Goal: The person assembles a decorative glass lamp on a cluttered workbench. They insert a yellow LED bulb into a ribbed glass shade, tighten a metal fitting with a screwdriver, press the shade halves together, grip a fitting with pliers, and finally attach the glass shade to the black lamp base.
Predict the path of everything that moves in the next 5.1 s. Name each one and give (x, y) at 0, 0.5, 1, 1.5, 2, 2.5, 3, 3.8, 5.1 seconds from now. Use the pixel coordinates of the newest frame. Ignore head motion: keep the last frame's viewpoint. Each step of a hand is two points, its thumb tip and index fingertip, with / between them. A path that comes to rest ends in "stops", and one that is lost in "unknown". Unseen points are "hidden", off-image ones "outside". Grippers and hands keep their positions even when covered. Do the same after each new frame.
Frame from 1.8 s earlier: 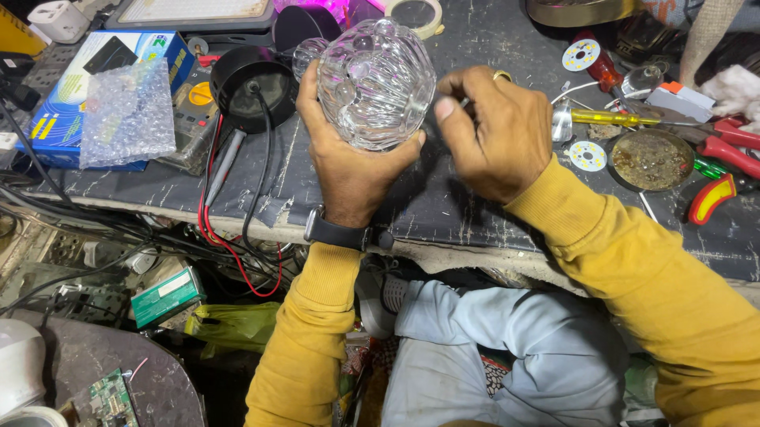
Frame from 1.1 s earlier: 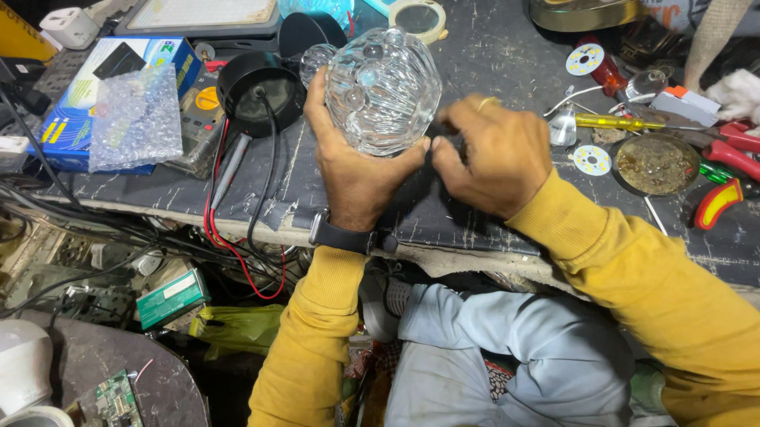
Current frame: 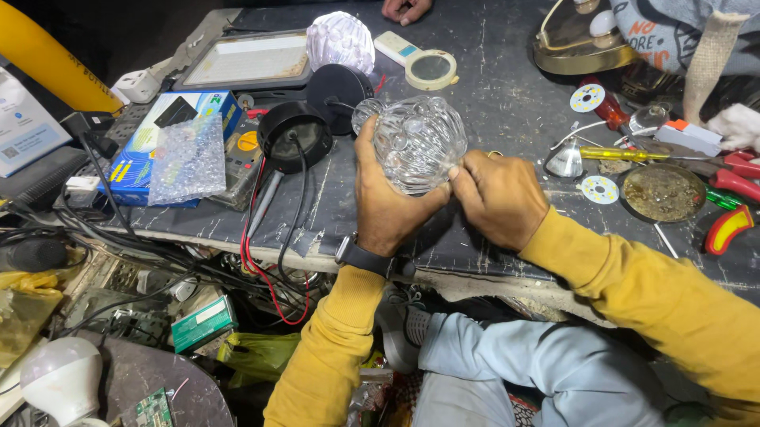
red-handled pliers: (718, 173) (718, 173) (718, 173) (718, 173) outside outside (586, 199) (538, 213) (535, 213)
left hand: (445, 183)/(372, 114) (448, 188)/(380, 118) (448, 199)/(396, 132) (433, 200)/(390, 138) (451, 199)/(393, 129) (456, 194)/(397, 119) (454, 192)/(391, 122) stops
right hand: (453, 170)/(468, 179) (465, 185)/(480, 166) (462, 173)/(462, 188) (742, 201)/outside outside outside (616, 256)/(594, 196) (573, 267)/(546, 210) (569, 266)/(559, 207)

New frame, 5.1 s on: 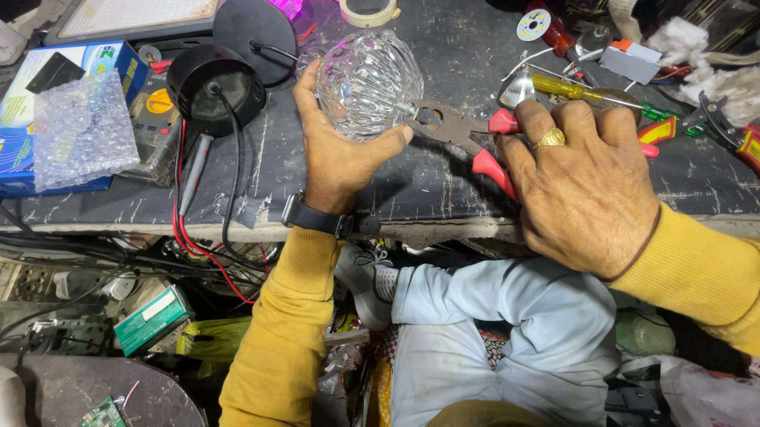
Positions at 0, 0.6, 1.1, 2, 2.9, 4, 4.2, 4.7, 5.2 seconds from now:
red-handled pliers: (489, 142) (496, 147) (497, 137) (491, 148) (496, 137) (645, 113) (715, 90) (695, 98) (695, 98)
right hand: (527, 190)/(514, 130) (540, 221)/(496, 183) (533, 181)/(515, 126) (535, 220)/(493, 183) (528, 176)/(526, 134) (663, 192)/(679, 129) (696, 149)/(742, 104) (511, 73)/(544, 72) (524, 79)/(520, 69)

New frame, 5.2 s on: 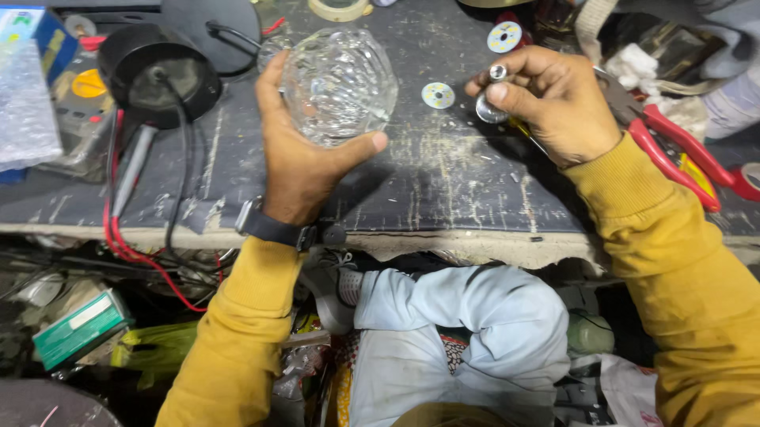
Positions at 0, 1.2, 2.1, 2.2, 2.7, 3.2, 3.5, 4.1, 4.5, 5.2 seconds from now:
small cone-shaped crystal finial: (493, 100) hidden (419, 131) (418, 132) (424, 126) hidden hidden hidden hidden (419, 130)
right hand: (492, 92)/(489, 83) (400, 128)/(403, 107) (400, 127)/(401, 107) (401, 129)/(402, 107) (395, 131)/(411, 112) (406, 119)/(411, 133) (402, 115)/(403, 125) (400, 123)/(415, 122) (415, 120)/(419, 125) (405, 132)/(416, 110)

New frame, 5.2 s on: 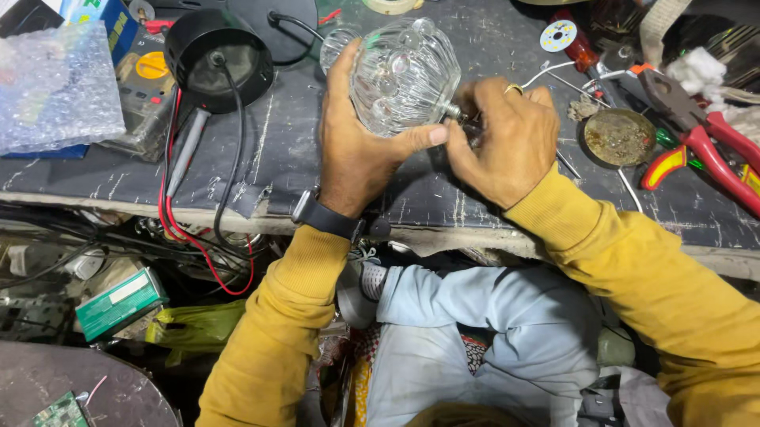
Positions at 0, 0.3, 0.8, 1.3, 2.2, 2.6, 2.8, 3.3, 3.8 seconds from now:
small cone-shaped crystal finial: (471, 126) (476, 125) (469, 123) hidden hidden hidden (489, 141) (488, 143) hidden
right hand: (455, 127)/(469, 105) (451, 120)/(475, 109) (467, 119)/(471, 99) (453, 118)/(467, 110) (452, 105)/(454, 138) (452, 121)/(465, 139) (457, 103)/(456, 136) (448, 98)/(445, 132) (443, 122)/(459, 127)

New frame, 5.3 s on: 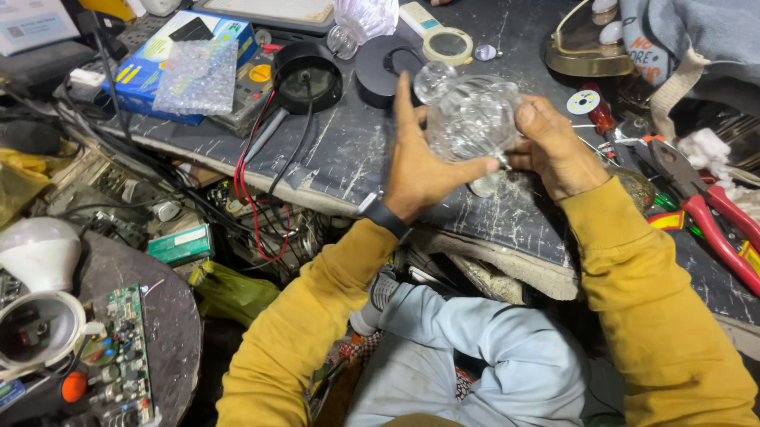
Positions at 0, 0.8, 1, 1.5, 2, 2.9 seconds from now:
clear ribbed glass lamp shade: (473, 120) (621, 80) (593, 64) (505, 63) (498, 56) (521, 54)
small cone-shaped crystal finial: hidden (592, 180) (596, 158) hidden hidden hidden
round black lamp base: (386, 70) outside outside (401, 126) (410, 129) (408, 42)
left hand: (490, 163)/(401, 74) (491, 0)/outside outside (403, 133)/(402, 149) (407, 143)/(416, 138) (438, 32)/(435, 39)
right hand: (525, 110)/(502, 101) (753, 16)/(580, 30) outside (474, 34)/(461, 48) (479, 47)/(454, 42) (420, 91)/(429, 57)

